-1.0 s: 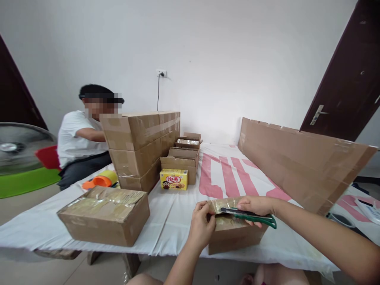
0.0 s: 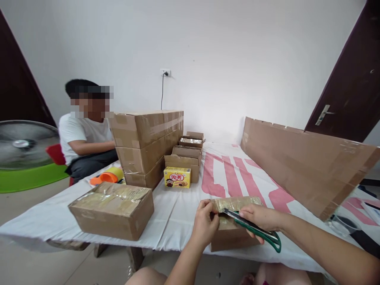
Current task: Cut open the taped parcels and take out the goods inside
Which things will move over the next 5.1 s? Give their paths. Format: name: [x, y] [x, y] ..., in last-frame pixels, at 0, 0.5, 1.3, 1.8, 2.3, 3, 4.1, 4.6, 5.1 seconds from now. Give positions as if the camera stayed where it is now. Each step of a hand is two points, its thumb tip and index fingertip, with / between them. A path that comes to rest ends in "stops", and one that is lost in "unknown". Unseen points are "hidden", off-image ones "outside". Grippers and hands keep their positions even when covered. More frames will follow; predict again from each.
green utility knife: [254, 229] [253, 225] [253, 232] [270, 232] [287, 232] stops
left hand: [213, 216]/[217, 215] [213, 215]/[217, 215] [215, 213]/[217, 212] [217, 208]/[219, 207] [214, 207]/[218, 204] [216, 211]/[218, 206] stops

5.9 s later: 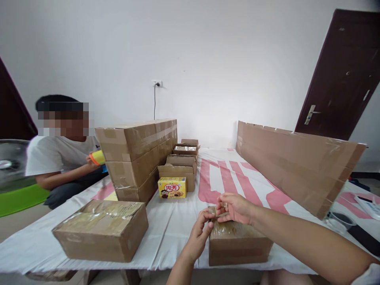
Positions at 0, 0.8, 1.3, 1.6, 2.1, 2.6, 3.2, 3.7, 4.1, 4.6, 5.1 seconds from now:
scrap of clear tape: hidden hidden hidden hidden hidden hidden hidden hidden hidden [224, 212] [215, 209]
left hand: [212, 223]/[214, 218] [212, 221]/[214, 218] [212, 222]/[214, 219] [212, 221]/[214, 219] [212, 222]/[214, 218] [212, 221]/[213, 219] [214, 220]/[214, 220] [215, 217]/[212, 217] [219, 214]/[219, 217] [220, 210]/[220, 211] [213, 204]/[213, 207]
right hand: [218, 196]/[219, 200] [223, 212]/[225, 214] [224, 213]/[224, 215] [221, 215]/[221, 216] [224, 213]/[218, 212] [219, 210]/[218, 212] [222, 212]/[219, 214] [220, 211]/[219, 210] [226, 211]/[222, 210] [230, 219]/[229, 208] [231, 220]/[229, 208]

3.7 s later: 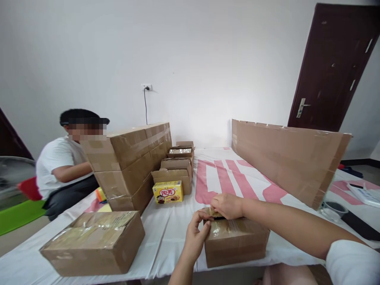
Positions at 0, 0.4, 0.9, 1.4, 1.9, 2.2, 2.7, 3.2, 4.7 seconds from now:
scrap of clear tape: hidden hidden [220, 212] [211, 211] [213, 213] [207, 211] [203, 214] [194, 219] outside
left hand: [209, 220]/[207, 219] [214, 216]/[214, 218] [215, 211]/[216, 213] [208, 206]/[208, 209] [216, 211]/[212, 214] [208, 205]/[205, 208] [201, 210]/[199, 218] [193, 209]/[195, 214] outside
right hand: [215, 212]/[214, 212] [220, 212]/[217, 211] [226, 219]/[224, 208] [226, 220]/[224, 208] [226, 222]/[223, 209] [226, 222]/[223, 209] [226, 221]/[223, 210] [227, 222]/[223, 208] outside

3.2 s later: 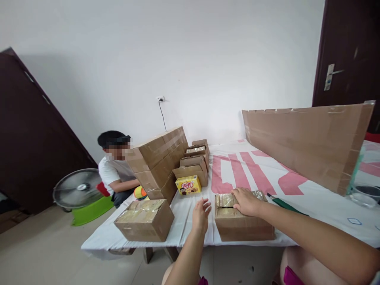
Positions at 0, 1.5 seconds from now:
scrap of clear tape: [207, 203] [234, 264]
left hand: [205, 196]/[207, 200] [231, 251]/[231, 257]
right hand: [235, 206]/[231, 195] [245, 267]/[243, 274]

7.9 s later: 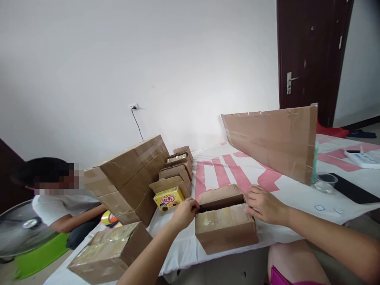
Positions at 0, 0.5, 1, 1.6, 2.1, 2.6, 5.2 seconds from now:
small taped cardboard box: [226, 223] [230, 221] [228, 218] [219, 189] [217, 184] [217, 184] [181, 202]
red snack packet: hidden [223, 219] [223, 190] [224, 159] [235, 224] [241, 225] [202, 212]
left hand: [195, 209]/[200, 210] [203, 232]/[207, 228] [204, 240]/[213, 231] [203, 197]/[209, 189] [221, 225]/[218, 210] [238, 257]/[231, 222] [182, 213]/[168, 217]
right hand: [246, 211]/[251, 214] [233, 207]/[230, 209] unknown

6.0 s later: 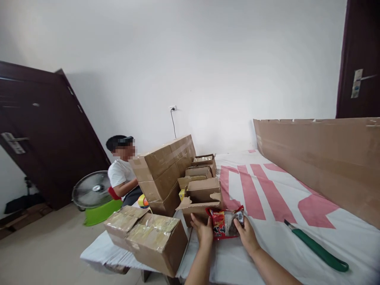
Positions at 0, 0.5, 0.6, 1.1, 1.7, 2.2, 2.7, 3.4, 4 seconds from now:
small taped cardboard box: [202, 203] [201, 193] [202, 190] [205, 187] [204, 187] [204, 187] [204, 185] [197, 188] [197, 188]
red snack packet: [226, 223] [224, 227] [223, 227] [223, 227] [224, 233] [223, 215] [213, 212] [213, 212] [188, 214]
left hand: [206, 218]/[191, 215] [202, 205]/[196, 202] [203, 201]/[198, 199] [207, 198]/[200, 196] [202, 197]/[204, 197] [222, 221]/[224, 202] [211, 201]/[217, 179] [212, 196]/[214, 185] [203, 214]/[200, 199]

